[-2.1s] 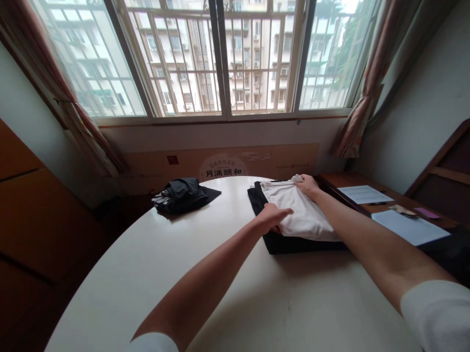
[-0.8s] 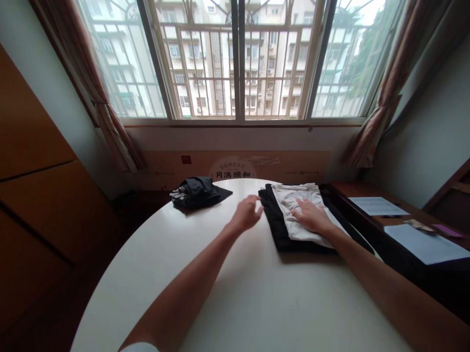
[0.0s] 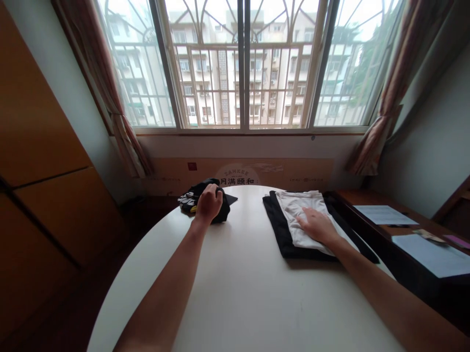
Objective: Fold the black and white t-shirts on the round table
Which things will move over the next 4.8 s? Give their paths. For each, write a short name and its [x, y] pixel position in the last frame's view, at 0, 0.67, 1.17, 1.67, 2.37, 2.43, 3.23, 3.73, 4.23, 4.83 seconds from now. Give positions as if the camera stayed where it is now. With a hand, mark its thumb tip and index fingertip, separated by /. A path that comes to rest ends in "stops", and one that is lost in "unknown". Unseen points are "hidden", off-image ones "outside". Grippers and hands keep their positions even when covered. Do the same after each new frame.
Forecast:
black Nike t-shirt: [214, 202] [247, 225] [258, 226] [253, 225] [257, 259] [258, 256] [262, 236] [257, 226] [255, 224] [252, 221]
left hand: [218, 191]/[222, 191] [258, 183]/[253, 192] [231, 185]/[235, 187] [232, 187]/[228, 193] [233, 212]/[226, 217] [231, 212]/[223, 216] [207, 197]/[205, 200] [196, 223]/[191, 222] unknown
right hand: [299, 218]/[303, 209] [256, 242]/[260, 246] [305, 202]/[304, 208] [297, 207]/[296, 210] [297, 232]/[288, 229] [300, 225]/[292, 225] [310, 217]/[309, 217] [320, 209]/[318, 205] [328, 199]/[330, 200] [279, 238]/[275, 239]

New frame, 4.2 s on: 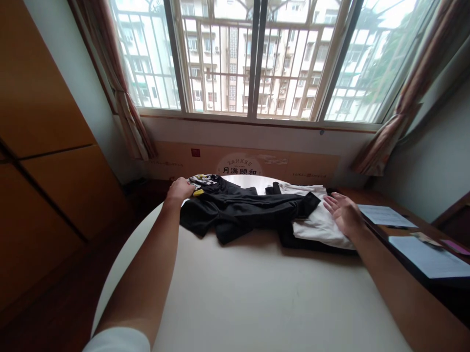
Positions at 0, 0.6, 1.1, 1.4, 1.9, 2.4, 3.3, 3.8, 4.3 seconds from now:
black Nike t-shirt: [256, 211] [254, 208] [254, 211] [255, 220] [263, 218] [272, 266] [259, 273] [251, 259] [242, 255]
right hand: [332, 192]/[333, 194] [279, 226]/[275, 227] [315, 199]/[315, 198] [306, 207]/[299, 200] [278, 244]/[275, 248] [346, 260]/[330, 261] [278, 201]/[276, 202] [269, 186]/[273, 180] [282, 181]/[287, 180]

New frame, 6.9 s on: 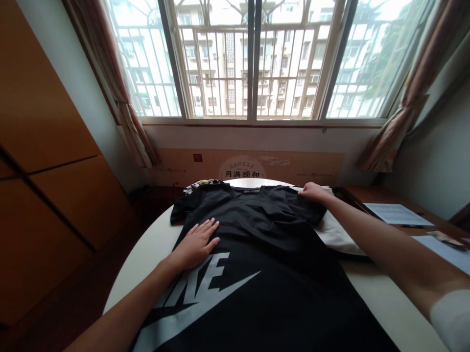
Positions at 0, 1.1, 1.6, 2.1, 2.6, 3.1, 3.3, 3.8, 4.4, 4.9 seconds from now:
black Nike t-shirt: [253, 264] [254, 261] [256, 266] [249, 266] [248, 264] [247, 253] [247, 249] [254, 258] stops
left hand: [219, 237]/[221, 222] [219, 239]/[220, 223] [220, 240]/[221, 223] [181, 219]/[185, 214] [174, 228]/[178, 221] [187, 201]/[188, 193] [186, 200]/[185, 197] [213, 197]/[214, 190] [241, 202]/[232, 191] [247, 212]/[242, 203]
right hand: [299, 194]/[303, 196] [298, 184]/[297, 183] [272, 207]/[274, 196] [268, 221]/[269, 206] [246, 294]/[242, 254] [248, 315]/[242, 263] [249, 313]/[242, 261] [249, 312]/[243, 262] [251, 317]/[243, 262] [252, 318]/[242, 265]

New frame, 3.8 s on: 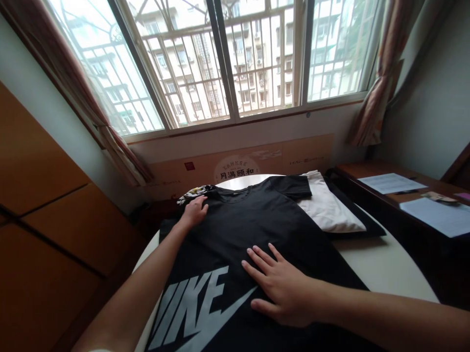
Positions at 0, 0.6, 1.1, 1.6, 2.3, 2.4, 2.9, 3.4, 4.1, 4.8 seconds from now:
black Nike t-shirt: [246, 252] [246, 252] [246, 252] [246, 252] [246, 252] [246, 252] [246, 252] [237, 262] [219, 284] [230, 279]
left hand: [206, 204]/[207, 197] [235, 203]/[225, 195] [241, 213]/[236, 204] [217, 212]/[208, 203] stops
right hand: [250, 310]/[240, 263] [251, 316]/[239, 264] [252, 316]/[239, 266] [249, 291]/[240, 252] [283, 187]/[288, 183] [274, 187]/[278, 179] [285, 184]/[292, 180] unknown

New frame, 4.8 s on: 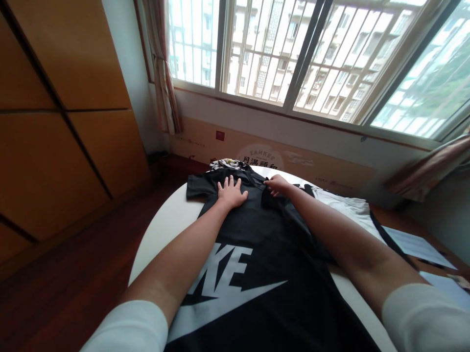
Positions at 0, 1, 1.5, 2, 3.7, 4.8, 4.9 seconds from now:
black Nike t-shirt: [261, 259] hidden hidden [253, 259] [265, 243] [273, 244] [276, 246]
left hand: [247, 191]/[239, 179] [266, 197]/[259, 195] [266, 201]/[263, 195] [265, 199]/[263, 192] [283, 175]/[278, 176] [288, 180]/[288, 179] [293, 188]/[293, 187]

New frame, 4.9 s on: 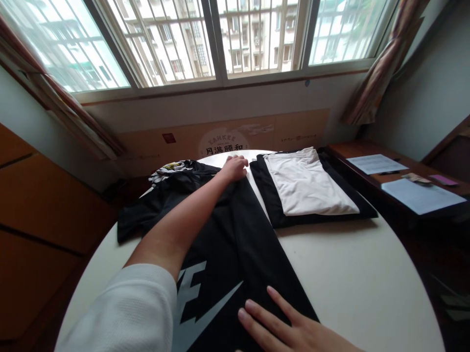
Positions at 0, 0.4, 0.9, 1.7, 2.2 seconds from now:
left hand: [244, 170]/[245, 168] [253, 175]/[243, 168] [251, 170]/[247, 163] [223, 170]/[214, 167] [218, 165]/[210, 165]
right hand: outside outside outside/[245, 341] outside/[242, 346] outside

